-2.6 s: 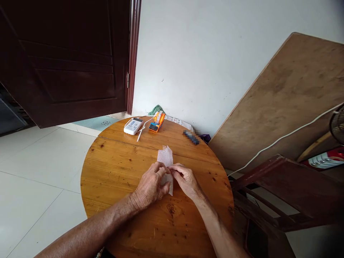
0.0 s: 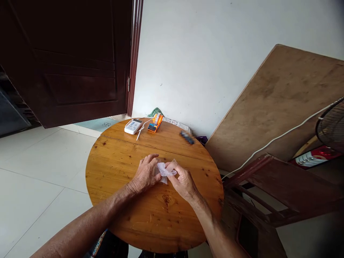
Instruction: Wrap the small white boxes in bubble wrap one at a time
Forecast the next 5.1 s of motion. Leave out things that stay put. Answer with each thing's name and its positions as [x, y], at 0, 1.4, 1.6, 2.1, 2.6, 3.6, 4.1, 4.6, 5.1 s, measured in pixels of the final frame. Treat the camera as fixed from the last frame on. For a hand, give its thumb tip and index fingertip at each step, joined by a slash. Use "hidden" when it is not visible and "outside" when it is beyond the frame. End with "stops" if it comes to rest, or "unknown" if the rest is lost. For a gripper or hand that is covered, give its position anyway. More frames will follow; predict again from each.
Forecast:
left hand: [163, 173]/[161, 164] [159, 169]/[159, 163] [159, 169]/[157, 159] [159, 170]/[156, 154] [160, 172]/[157, 152] [161, 171]/[158, 152] [161, 169]/[158, 152] [158, 168]/[158, 153] [157, 165]/[156, 153]
right hand: [168, 172]/[166, 173] [160, 168]/[159, 157] [159, 169]/[158, 158] [165, 161]/[162, 156] [162, 159]/[161, 156] [162, 155]/[163, 152] [163, 156]/[163, 154] [163, 158]/[165, 151] [161, 161]/[161, 154]

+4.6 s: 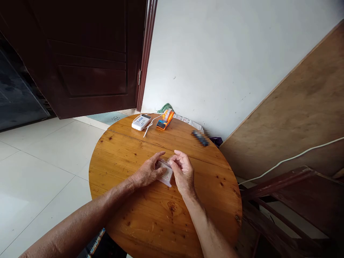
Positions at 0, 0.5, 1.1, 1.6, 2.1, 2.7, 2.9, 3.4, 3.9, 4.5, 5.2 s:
small white box: [165, 173] hidden hidden hidden hidden hidden hidden [163, 171] [162, 172] [163, 173] [160, 190]
left hand: [165, 170]/[166, 153] [164, 167]/[164, 153] [163, 167]/[164, 161] [165, 167]/[161, 166] [169, 168]/[162, 166] [166, 167]/[162, 166] [166, 168]/[162, 166] [156, 158]/[157, 155] [155, 161]/[156, 156] [158, 169]/[163, 157] [164, 169]/[167, 164]
right hand: [171, 160]/[174, 152] [169, 164]/[169, 156] [168, 167]/[165, 159] [171, 182]/[160, 171] [168, 185]/[159, 175] [169, 181]/[164, 168] [168, 178]/[163, 167] [179, 178]/[175, 174] [173, 173]/[167, 168] [171, 162]/[167, 164] [178, 140]/[178, 145]

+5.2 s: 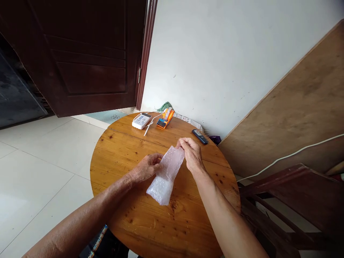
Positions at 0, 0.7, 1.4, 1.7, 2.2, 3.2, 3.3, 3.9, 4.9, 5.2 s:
pink bubble wrap sheet: [166, 175] [164, 176] [169, 167] [166, 162] [166, 163] [166, 175] [165, 174] [166, 176] stops
small white box: [161, 188] [161, 184] [166, 174] stops
left hand: [166, 168]/[168, 163] [165, 163]/[163, 160] [160, 164]/[158, 156] [144, 156]/[148, 150] [144, 153]/[147, 145] [166, 211]/[169, 215] [163, 176]/[166, 179] [164, 198]/[160, 163] [167, 200]/[165, 166] [165, 200]/[163, 165]
right hand: [179, 139]/[179, 144] [175, 167]/[174, 170] [184, 164]/[182, 162] [187, 164]/[185, 160] [186, 164]/[184, 159] [187, 165]/[184, 159] [187, 166]/[184, 159] [187, 163]/[187, 157] [170, 135]/[169, 135] [168, 155]/[165, 147]

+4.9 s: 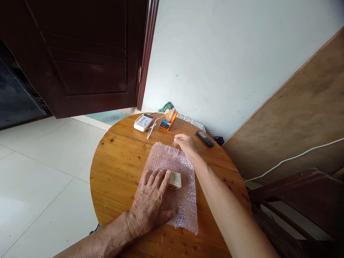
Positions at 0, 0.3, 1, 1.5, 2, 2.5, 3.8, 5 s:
pink bubble wrap sheet: [170, 186] [170, 186] [170, 186] [170, 186] [170, 186] [170, 186] [170, 186] [174, 178]
small white box: [174, 180] [174, 180] [174, 180] [174, 180] [174, 180] [214, 175] [174, 180] [174, 181]
left hand: [173, 210]/[171, 172] [171, 209]/[168, 171] [172, 210]/[169, 177] [175, 193]/[174, 171] [174, 193]/[172, 167] [190, 233]/[189, 205] [160, 204]/[163, 186] [161, 193]/[164, 198]
right hand: [174, 138]/[173, 137] [174, 160]/[170, 152] [218, 178]/[218, 165] [182, 170]/[174, 163] [183, 169]/[177, 162] [208, 174]/[212, 162] [175, 185]/[172, 172] [173, 187]/[172, 176]

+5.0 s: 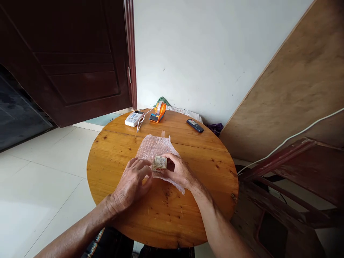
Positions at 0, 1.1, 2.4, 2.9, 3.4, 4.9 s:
pink bubble wrap sheet: [159, 161] [161, 155] [156, 151] [154, 152] [152, 153] [167, 157]
left hand: [147, 174]/[150, 177] [157, 160]/[155, 161] [155, 159]/[154, 156] [142, 156]/[141, 151] [139, 160]/[137, 158] [162, 165]/[161, 164]
right hand: [160, 170]/[159, 160] [169, 158]/[172, 162] [159, 166]/[157, 163] [154, 168]/[153, 163] [151, 167]/[154, 165] [176, 160]/[172, 160]

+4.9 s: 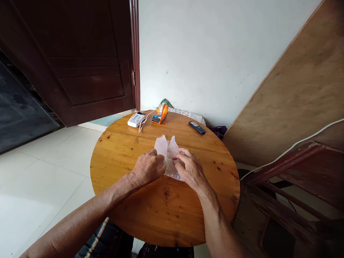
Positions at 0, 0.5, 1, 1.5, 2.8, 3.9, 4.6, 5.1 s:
left hand: [163, 165]/[162, 164] [164, 166]/[166, 160] [165, 166]/[167, 163] [166, 165]/[167, 161] [160, 165]/[164, 151] [162, 163]/[166, 160] [161, 165]/[166, 160] [161, 165]/[163, 158]
right hand: [177, 161]/[173, 161] [177, 163]/[182, 152] [172, 158]/[176, 151] [167, 156]/[167, 150] [173, 162]/[170, 146] [175, 152]/[175, 145] [165, 143]/[165, 143] [164, 149]/[165, 148]

